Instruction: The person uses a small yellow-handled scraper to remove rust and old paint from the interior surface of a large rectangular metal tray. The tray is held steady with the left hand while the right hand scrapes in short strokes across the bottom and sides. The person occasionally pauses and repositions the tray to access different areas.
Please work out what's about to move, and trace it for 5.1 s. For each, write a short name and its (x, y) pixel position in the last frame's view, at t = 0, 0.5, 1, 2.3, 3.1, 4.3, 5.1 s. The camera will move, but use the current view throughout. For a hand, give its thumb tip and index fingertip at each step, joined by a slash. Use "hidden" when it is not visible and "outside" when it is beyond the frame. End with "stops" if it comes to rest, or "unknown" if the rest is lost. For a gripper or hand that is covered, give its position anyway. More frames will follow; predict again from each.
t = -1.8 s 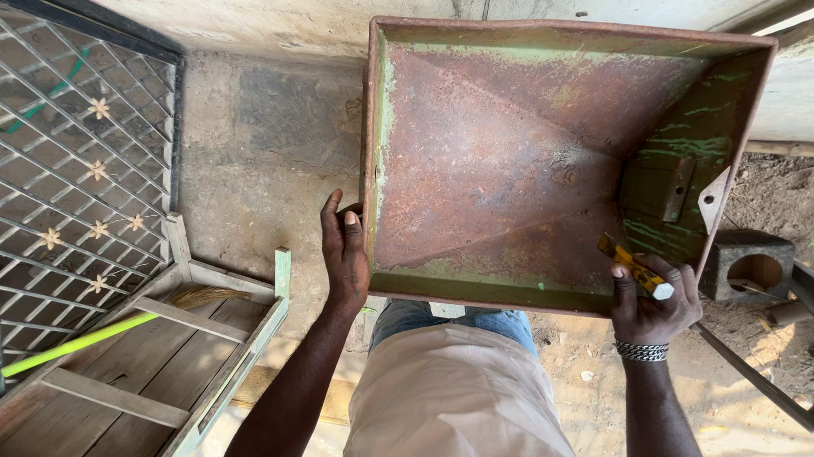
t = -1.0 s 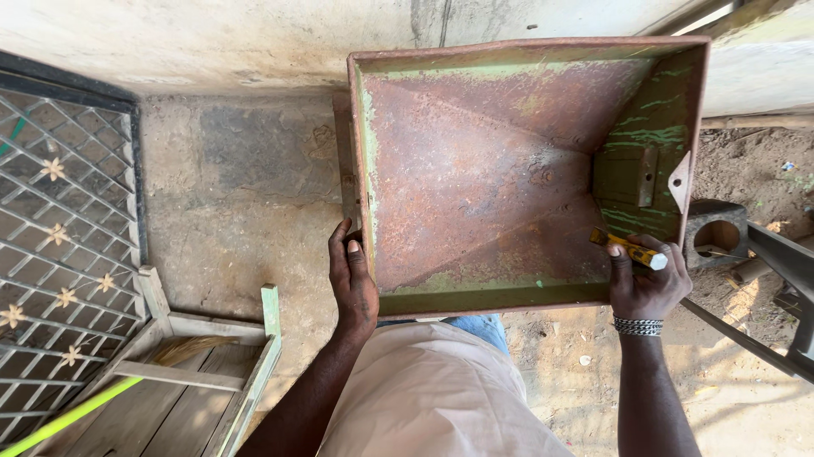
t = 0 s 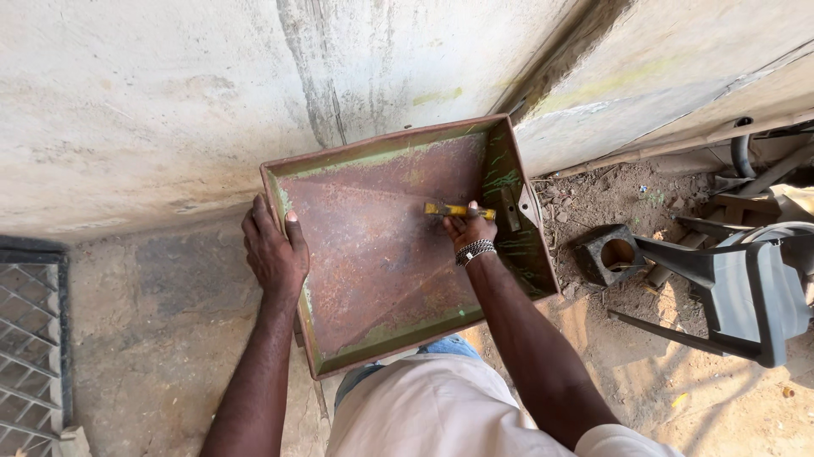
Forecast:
rusty green metal tray: (410, 245) (412, 231) (416, 229) stops
yellow-handled scraper: (459, 211) (468, 190) (459, 190) (447, 199) (450, 211) (441, 214) (443, 214)
left hand: (297, 212)/(259, 190) (291, 200)/(257, 178) (293, 195)/(257, 176) (289, 194)/(257, 178) stops
right hand: (475, 200)/(475, 204) (465, 190)/(475, 182) (454, 193)/(460, 185) (442, 201)/(454, 191) (439, 213)/(443, 203) (441, 213)/(438, 206) (444, 217)/(443, 209)

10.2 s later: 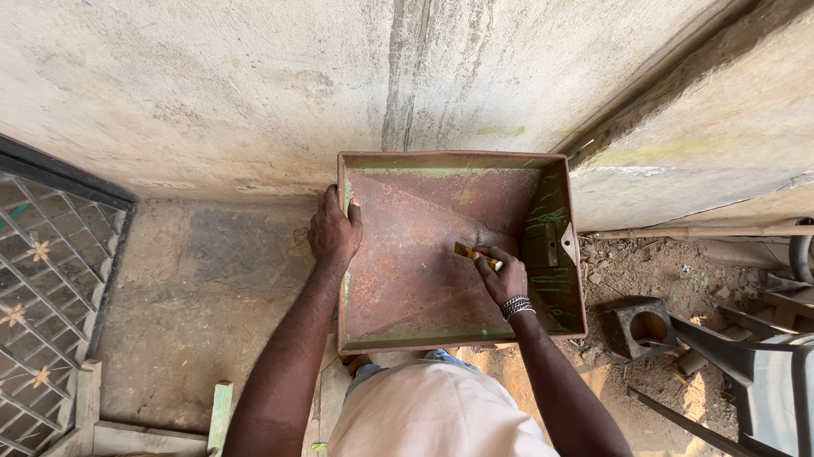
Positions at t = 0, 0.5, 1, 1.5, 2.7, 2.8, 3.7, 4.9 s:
yellow-handled scraper: (478, 256) (469, 259) (472, 256) (472, 259) (461, 252) (462, 249) (463, 247) (457, 226)
left hand: (353, 203)/(330, 186) (353, 204)/(331, 189) (354, 202)/(332, 189) (353, 202)/(331, 190) (354, 203)/(334, 192) (355, 202)/(335, 190) (355, 204)/(337, 192) (362, 217)/(336, 178)
right hand: (474, 253)/(476, 246) (466, 258)/(468, 251) (469, 257)/(473, 250) (465, 257)/(468, 251) (459, 247)/(462, 239) (457, 247)/(461, 242) (460, 239)/(465, 240) (449, 226)/(460, 211)

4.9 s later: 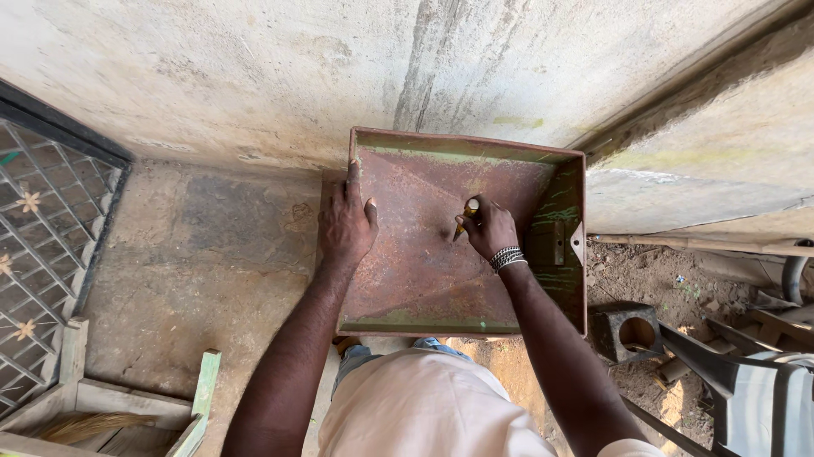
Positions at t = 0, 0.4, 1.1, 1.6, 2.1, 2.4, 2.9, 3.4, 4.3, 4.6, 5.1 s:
yellow-handled scraper: (464, 221) (473, 215) (482, 215) (491, 215) (492, 215) (497, 215) (495, 214) (498, 216) (500, 229) (507, 227) (522, 227)
right hand: (456, 219)/(469, 206) (468, 207)/(487, 195) (475, 207)/(491, 204) (482, 206)/(499, 203) (482, 206)/(502, 200) (497, 206)/(516, 197) (494, 211)/(510, 198) (495, 213)/(512, 198) (501, 227)/(518, 213) (504, 228)/(524, 209) (518, 228)/(532, 218)

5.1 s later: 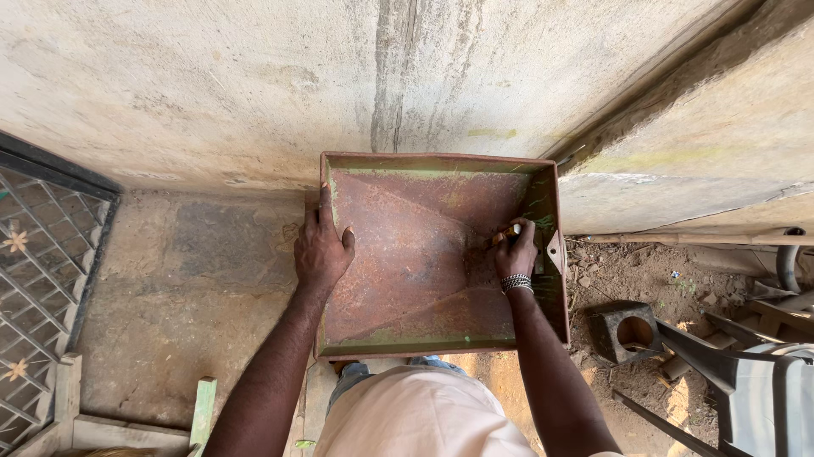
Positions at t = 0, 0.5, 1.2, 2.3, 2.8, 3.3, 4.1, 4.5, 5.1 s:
yellow-handled scraper: (504, 236) (504, 242) (505, 241) (490, 218) hidden hidden (487, 244) (479, 250) (488, 242)
left hand: (348, 231)/(321, 185) (348, 232)/(320, 184) (347, 230)/(320, 183) (338, 242)/(306, 199) unknown
right hand: (500, 237)/(513, 226) (506, 242)/(510, 226) (508, 244)/(510, 228) (488, 215)/(502, 210) (229, 395)/(236, 401) (290, 324)/(286, 317) (484, 248)/(496, 229) stops

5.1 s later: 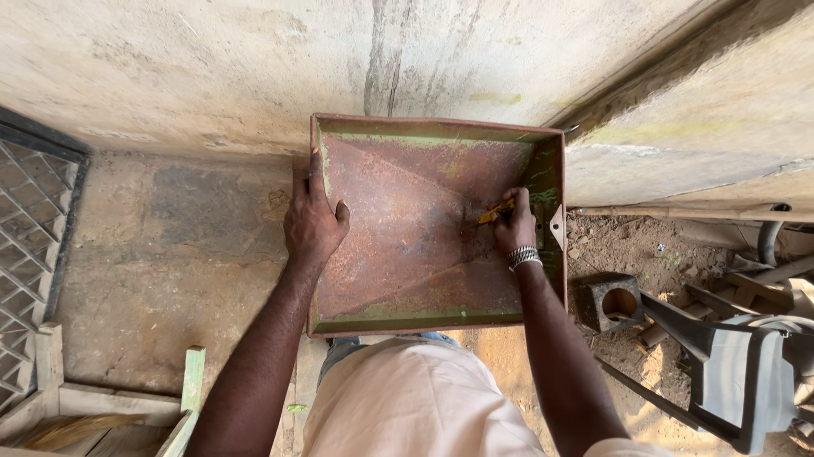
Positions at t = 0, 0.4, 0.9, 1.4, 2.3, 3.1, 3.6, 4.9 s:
yellow-handled scraper: (496, 211) (485, 216) (485, 217) (457, 215) (457, 224) (449, 227) (451, 233) (446, 234)
right hand: (497, 216)/(506, 199) (495, 222)/(498, 202) (499, 223)/(499, 200) (469, 215)/(473, 191) (463, 227)/(466, 203) (463, 227)/(463, 201) (464, 231)/(460, 206) (446, 233)/(450, 211)

